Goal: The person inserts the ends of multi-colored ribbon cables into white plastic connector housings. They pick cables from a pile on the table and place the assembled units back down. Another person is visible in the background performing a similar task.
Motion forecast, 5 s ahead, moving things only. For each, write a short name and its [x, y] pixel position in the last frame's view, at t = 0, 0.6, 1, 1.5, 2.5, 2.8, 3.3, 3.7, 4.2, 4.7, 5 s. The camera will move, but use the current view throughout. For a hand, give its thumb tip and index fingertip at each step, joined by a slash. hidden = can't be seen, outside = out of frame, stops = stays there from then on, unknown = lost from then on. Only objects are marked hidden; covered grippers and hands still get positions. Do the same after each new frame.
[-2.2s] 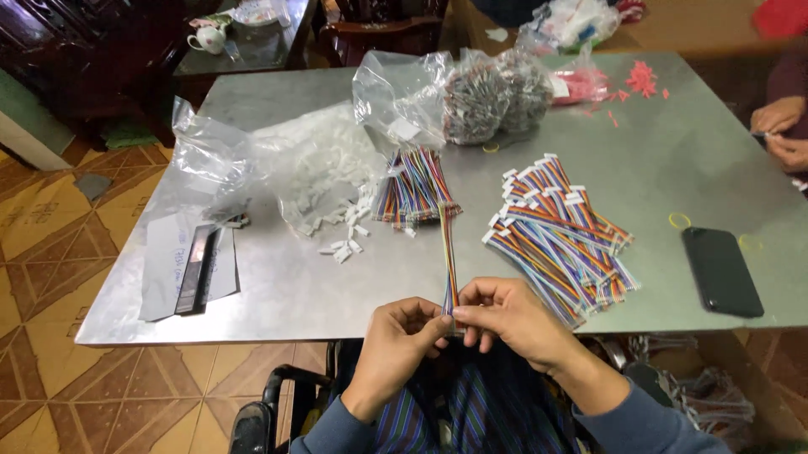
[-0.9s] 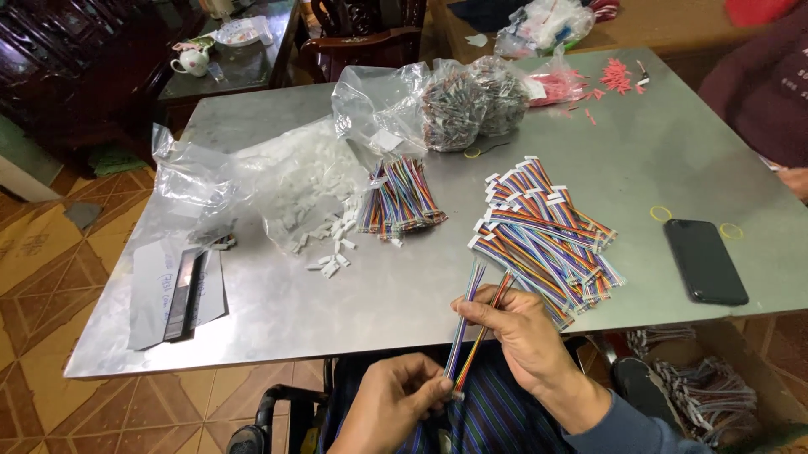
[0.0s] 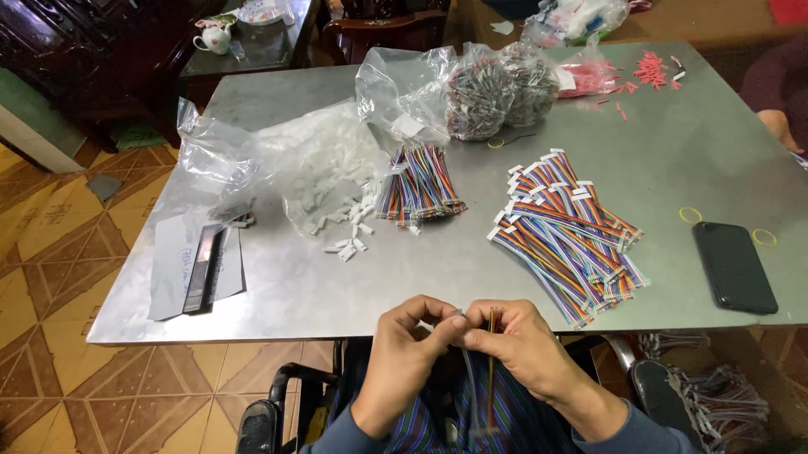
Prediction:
rainbow ribbon cable: [480, 376] [515, 332] [518, 327] [512, 324] [495, 320] [499, 322] [513, 344] [515, 352] [500, 336] [484, 330] [473, 325]
white plastic connector housing: hidden hidden hidden [432, 289] [451, 295] [454, 300] [455, 303] [459, 304] [455, 302] [456, 297] [457, 293]
left hand: [464, 319]/[460, 326] [436, 267]/[437, 253] [413, 240]/[408, 238] [437, 294]/[438, 282] [447, 291]/[458, 278] [451, 298]/[460, 283] [452, 309]/[459, 292] [450, 308]/[460, 293] [451, 305]/[459, 292] [452, 299]/[460, 285] [456, 296]/[457, 309]
right hand: [456, 332]/[482, 347] [480, 293]/[481, 299] [479, 290]/[480, 297] [474, 295]/[484, 309] [465, 306]/[472, 320] [467, 310]/[483, 326] [466, 315]/[480, 324] [463, 314]/[472, 326] [463, 316]/[464, 322] [462, 309]/[456, 319] [461, 307]/[457, 316]

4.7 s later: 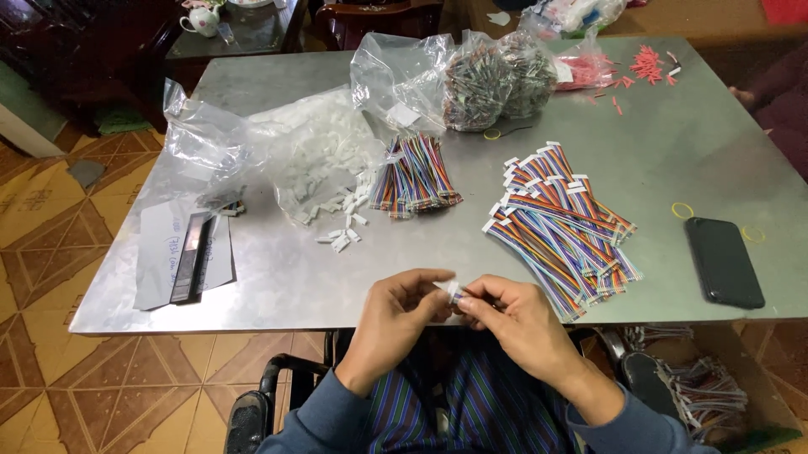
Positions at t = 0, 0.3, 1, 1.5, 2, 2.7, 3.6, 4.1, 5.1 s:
rainbow ribbon cable: [480, 322] [469, 317] [494, 310] [462, 277] [473, 316] [471, 370] [503, 347] [503, 364] [520, 365]
white plastic connector housing: [452, 289] [453, 284] [488, 241] [442, 213] [471, 248] [440, 309] [444, 302] [449, 296] [458, 297]
left hand: [448, 291]/[457, 277] [453, 288]/[454, 301] [511, 365]/[500, 330] [472, 332]/[458, 347] [481, 373]/[462, 379] [457, 302]/[457, 303] [444, 305]/[451, 301] [443, 296]/[450, 286] [458, 305]/[460, 292]
right hand: [458, 301]/[452, 310] [457, 299]/[453, 308] [491, 257]/[480, 263] [460, 321]/[467, 329] [478, 289]/[479, 286] [452, 320]/[465, 333] [464, 299]/[463, 305] [465, 307]/[465, 313] [474, 303]/[477, 315]

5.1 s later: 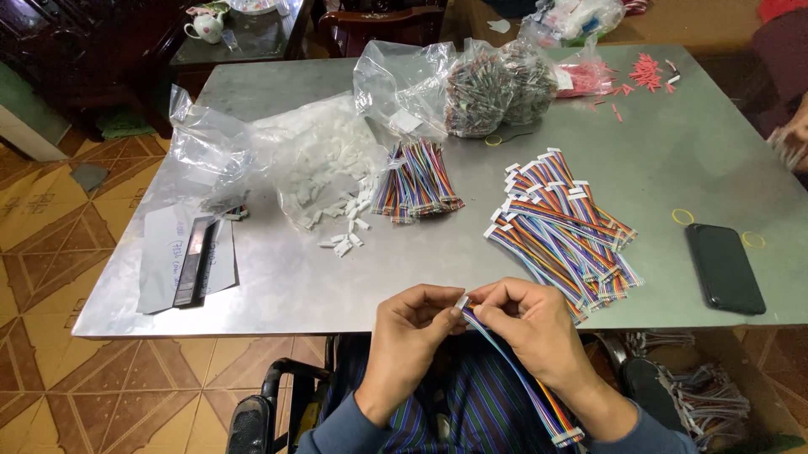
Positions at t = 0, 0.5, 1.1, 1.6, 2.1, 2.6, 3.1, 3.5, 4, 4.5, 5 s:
rainbow ribbon cable: [523, 370] [518, 359] [495, 334] [491, 330] [482, 331] [496, 345] [502, 337] [534, 270] stops
white plastic connector housing: [461, 301] [460, 300] [457, 296] [456, 297] [455, 299] [444, 300] [445, 293] [490, 231] stops
rainbow ribbon cable: hidden hidden hidden hidden hidden hidden hidden hidden [445, 169] [437, 258] [458, 264]
left hand: [461, 309]/[463, 297] [460, 309]/[462, 297] [456, 302]/[459, 291] [455, 303]/[457, 288] [452, 301]/[456, 294] [439, 292]/[445, 317] [436, 283]/[443, 308] [429, 277]/[431, 269] [422, 274]/[426, 274] [435, 293]/[438, 300] [452, 314]/[452, 327]
right hand: [476, 308]/[480, 319] [476, 307]/[478, 319] [471, 304]/[466, 312] [466, 303]/[460, 312] [461, 306]/[460, 315] [454, 310]/[456, 320] [457, 309]/[467, 327] [470, 187]/[474, 192] [459, 185]/[460, 184] [440, 302]/[446, 301] [454, 312]/[455, 317]

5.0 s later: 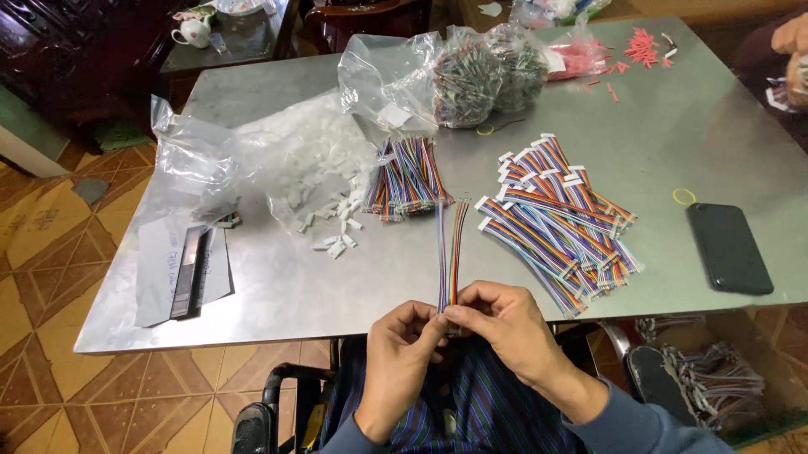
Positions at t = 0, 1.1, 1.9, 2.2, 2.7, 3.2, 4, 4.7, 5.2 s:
rainbow ribbon cable: [449, 262] [483, 315] [485, 365] [482, 334] [498, 337] [503, 333] [489, 313] stops
left hand: [445, 313]/[447, 326] [463, 363]/[458, 374] [454, 312]/[445, 321] [444, 298]/[435, 314] [417, 284]/[415, 264] [356, 237]/[353, 232] [438, 289]/[445, 279] stops
right hand: [447, 311]/[449, 316] [474, 277]/[486, 282] [453, 329]/[468, 340] [445, 309]/[450, 322] [459, 305]/[457, 302] [455, 302]/[458, 306] [460, 306]/[451, 301] [461, 306]/[457, 310] [461, 305]/[468, 318]

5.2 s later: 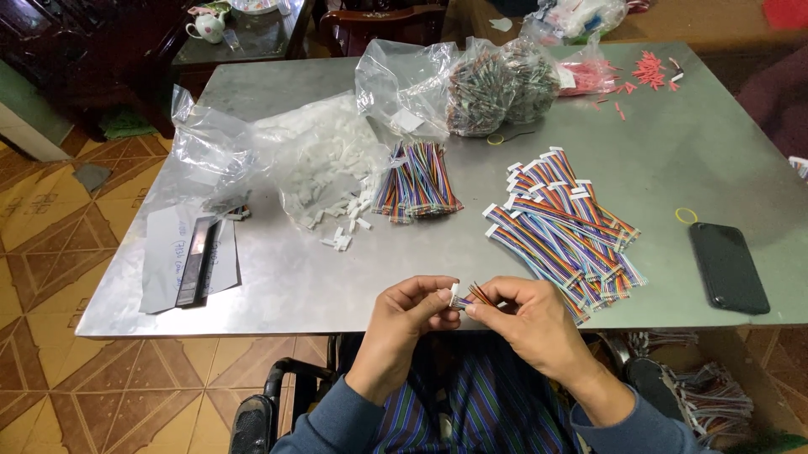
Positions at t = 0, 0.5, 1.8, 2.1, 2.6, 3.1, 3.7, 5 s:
rainbow ribbon cable: [495, 315] [502, 322] [491, 314] [487, 310] [478, 314] [468, 280] [473, 271] [502, 350]
white plastic connector housing: [453, 294] [457, 295] [458, 294] [458, 291] [457, 292] [446, 218] [473, 208] [453, 300]
left hand: [451, 292]/[458, 285] [452, 298]/[461, 280] [449, 300]/[461, 285] [452, 296]/[463, 279] [456, 296]/[457, 309] [478, 335]/[477, 342] [469, 330]/[465, 339] [449, 298]/[454, 294]
right hand: [468, 306]/[474, 319] [471, 309]/[473, 319] [463, 305]/[464, 319] [466, 303]/[465, 317] [460, 308]/[461, 322] [474, 284]/[452, 287] [460, 319]/[467, 325] [464, 301]/[462, 307]

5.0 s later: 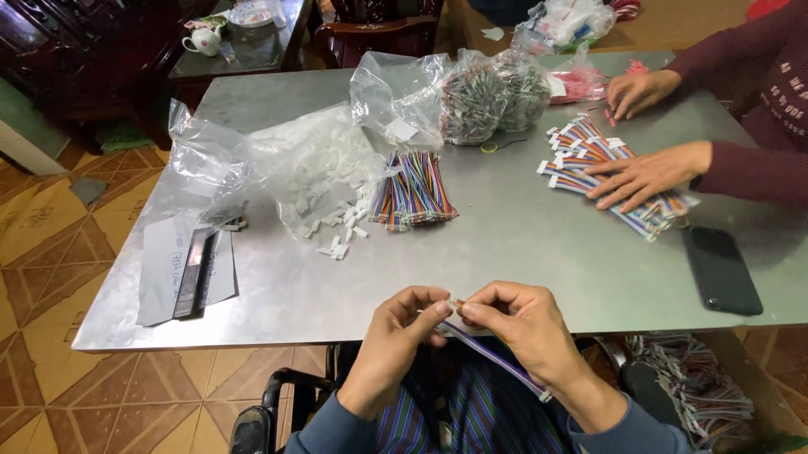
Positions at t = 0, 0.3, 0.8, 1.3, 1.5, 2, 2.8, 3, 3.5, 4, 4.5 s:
rainbow ribbon cable: [500, 356] [504, 361] [506, 366] [514, 370] [514, 371] [501, 350] [487, 334] [475, 325] [471, 327] [466, 320] [476, 344]
left hand: [447, 305]/[452, 300] [441, 307]/[447, 298] [442, 301]/[449, 297] [451, 304]/[454, 299] [456, 311]/[456, 298] [451, 305]/[450, 293] [454, 308]/[456, 298] [455, 307]/[454, 298] [452, 297]/[454, 309] [437, 287]/[437, 309] [433, 285]/[430, 311]
right hand: [462, 307]/[460, 313] [464, 307]/[459, 313] [464, 309]/[461, 318] [467, 309]/[470, 322] [469, 310]/[473, 322] [463, 307]/[462, 319] [462, 308]/[459, 320] [461, 304]/[459, 315] [458, 306]/[454, 313] [452, 309]/[451, 322] [447, 318]/[451, 335]

